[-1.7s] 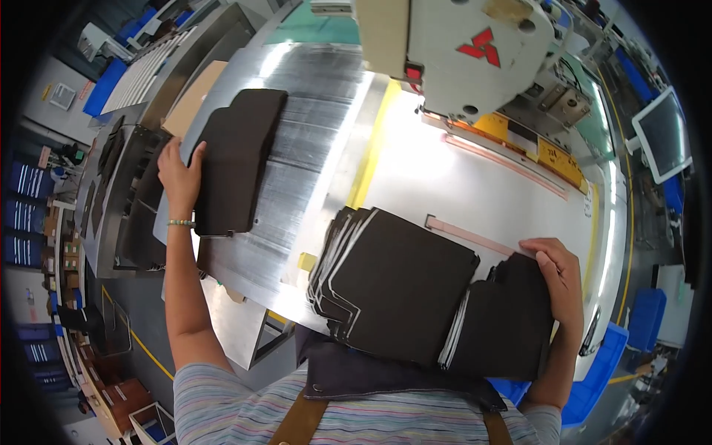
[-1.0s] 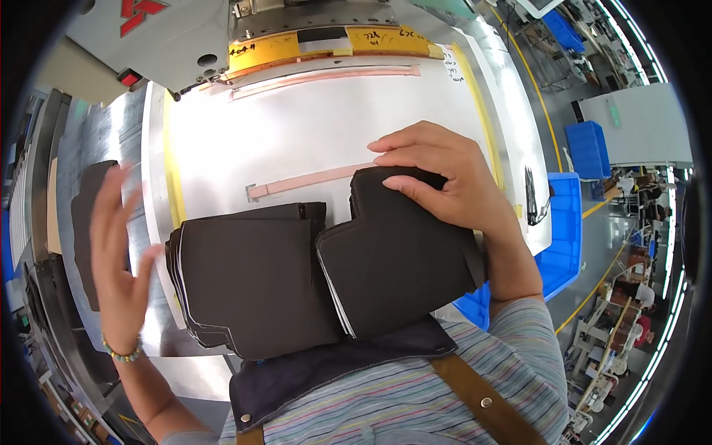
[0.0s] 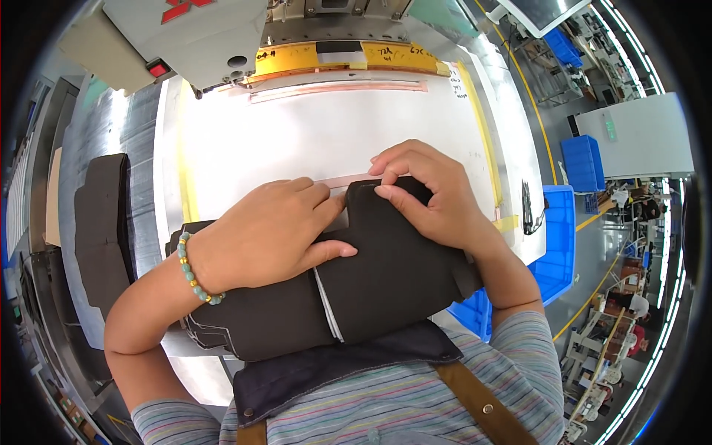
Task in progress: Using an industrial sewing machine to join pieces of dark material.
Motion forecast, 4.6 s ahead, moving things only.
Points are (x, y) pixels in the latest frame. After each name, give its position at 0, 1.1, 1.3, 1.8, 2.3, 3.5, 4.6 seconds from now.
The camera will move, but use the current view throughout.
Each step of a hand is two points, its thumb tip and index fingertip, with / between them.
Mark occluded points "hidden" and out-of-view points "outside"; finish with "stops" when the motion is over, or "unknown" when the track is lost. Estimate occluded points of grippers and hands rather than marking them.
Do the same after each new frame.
dark notched fabric panel: (392, 261) (391, 86) (394, 78) (330, 80) (301, 81) stops
left hand: (345, 259)/(328, 213) (358, 153)/(376, 117) (364, 137)/(379, 97) (320, 146)/(325, 101) (295, 151)/(302, 107) (270, 164)/(284, 117) (279, 169)/(294, 123)
right hand: (386, 190)/(390, 187) (406, 24)/(401, 14) (426, 25)/(416, 13) (410, 122)/(395, 99) (360, 129)/(345, 94) (361, 134)/(343, 98) (366, 132)/(344, 95)

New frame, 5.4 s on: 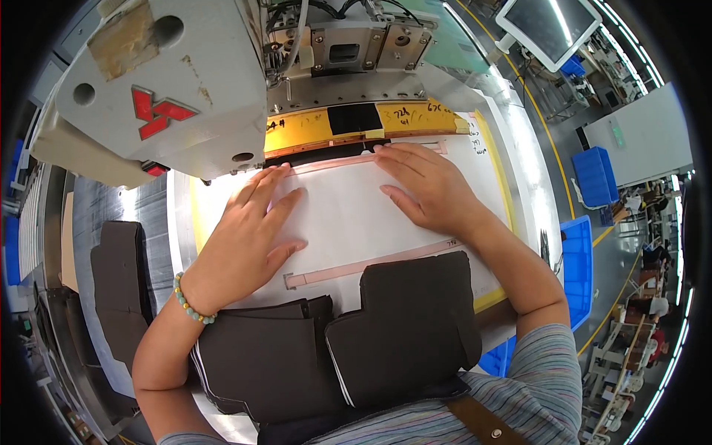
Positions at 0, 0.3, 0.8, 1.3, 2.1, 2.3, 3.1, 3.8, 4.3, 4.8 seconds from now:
dark fabric panel with tab and slit: (269, 358) (269, 358) (269, 358) (269, 358) (269, 358) (283, 370) (286, 312) (339, 209) stops
left hand: (293, 246)/(299, 195) (293, 246)/(300, 195) (293, 244)/(300, 193) (290, 255)/(299, 207) (273, 338)/(279, 313) (277, 330)/(273, 320) (270, 256)/(261, 248) (265, 232)/(276, 201) (276, 233)/(282, 192) (277, 229)/(285, 180)
right hand: (387, 191)/(381, 162) (387, 193)/(379, 164) (389, 191)/(380, 163) (398, 186)/(389, 174) (325, 331)/(316, 306) (326, 328)/(320, 303) (314, 249)/(303, 225) (363, 157)/(372, 162) (354, 152)/(373, 157) (382, 151)/(386, 138)

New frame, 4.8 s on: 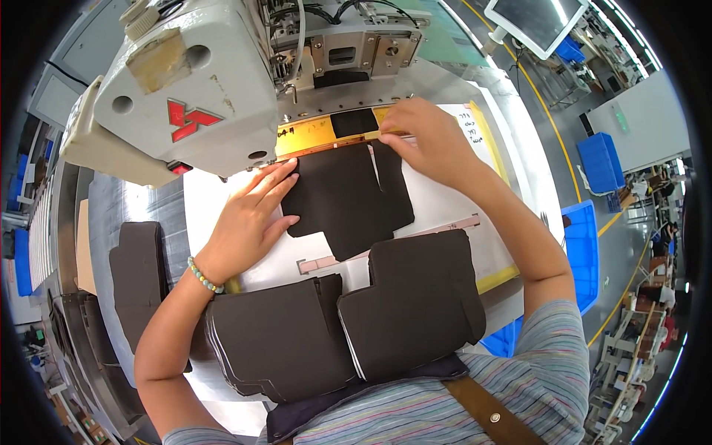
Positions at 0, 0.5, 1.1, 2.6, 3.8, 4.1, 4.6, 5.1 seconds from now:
dark fabric panel with tab and slit: (345, 198) (343, 200) (341, 200) (345, 209) (343, 213) stops
left hand: (289, 223)/(294, 177) (286, 226)/(289, 194) (287, 219)/(287, 189) (315, 223)/(319, 186) (360, 212)/(358, 174) (361, 214)/(358, 173) stops
right hand: (382, 146)/(385, 133) (378, 186)/(365, 160) (385, 183)/(375, 163) (381, 200)/(361, 169) (398, 225)/(377, 174) (395, 221)/(374, 167) (396, 222)/(375, 170) (401, 225)/(384, 169)

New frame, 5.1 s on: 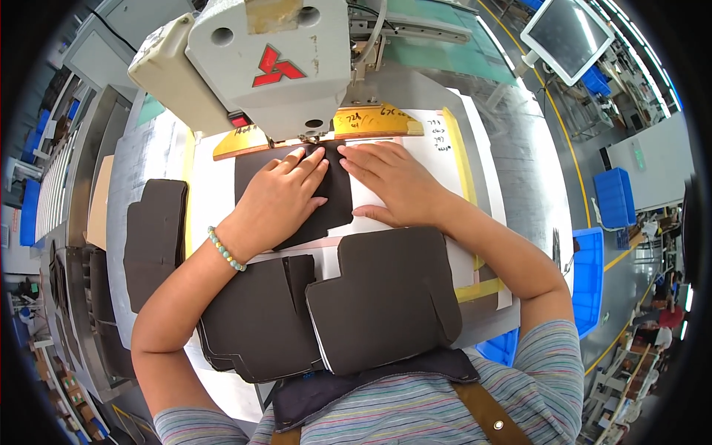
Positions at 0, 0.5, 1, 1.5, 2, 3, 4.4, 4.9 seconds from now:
dark fabric panel with tab and slit: (300, 194) (300, 194) (299, 195) (294, 196) (291, 199) (303, 188) (153, 208) (135, 254)
left hand: (319, 201)/(322, 164) (321, 200)/(323, 161) (321, 201)/(321, 161) (318, 201)/(318, 163) (313, 204)/(315, 165) (243, 189)/(257, 182) (143, 151)/(142, 156) (114, 235)/(120, 239)
right hand: (356, 212)/(346, 162) (352, 210)/(342, 162) (350, 209)/(340, 163) (357, 203)/(344, 162) (357, 204)/(343, 165) (368, 225)/(358, 230) (385, 194)/(375, 198) (383, 192)/(374, 197)

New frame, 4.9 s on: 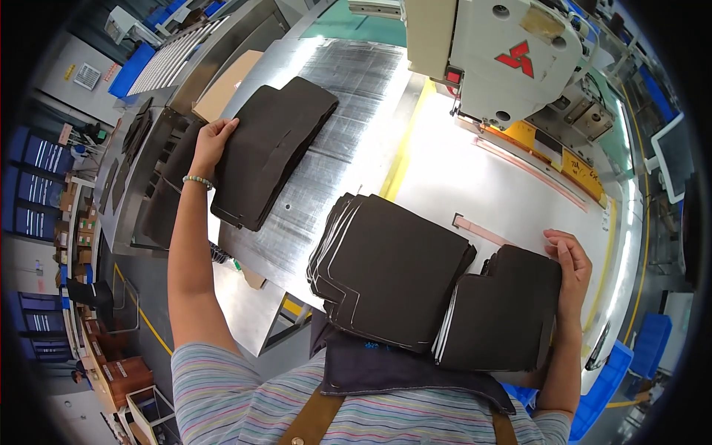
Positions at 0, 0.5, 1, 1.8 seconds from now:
dark fabric panel with tab and slit: (270, 150) (266, 154) (289, 145) (289, 145)
left hand: (236, 120)/(239, 129) (229, 125)/(232, 134) (234, 119)/(220, 107) (498, 278)/(518, 254)
right hand: (564, 241)/(550, 240) (563, 241)/(550, 240) (562, 242)/(549, 239) (527, 287)/(533, 264)

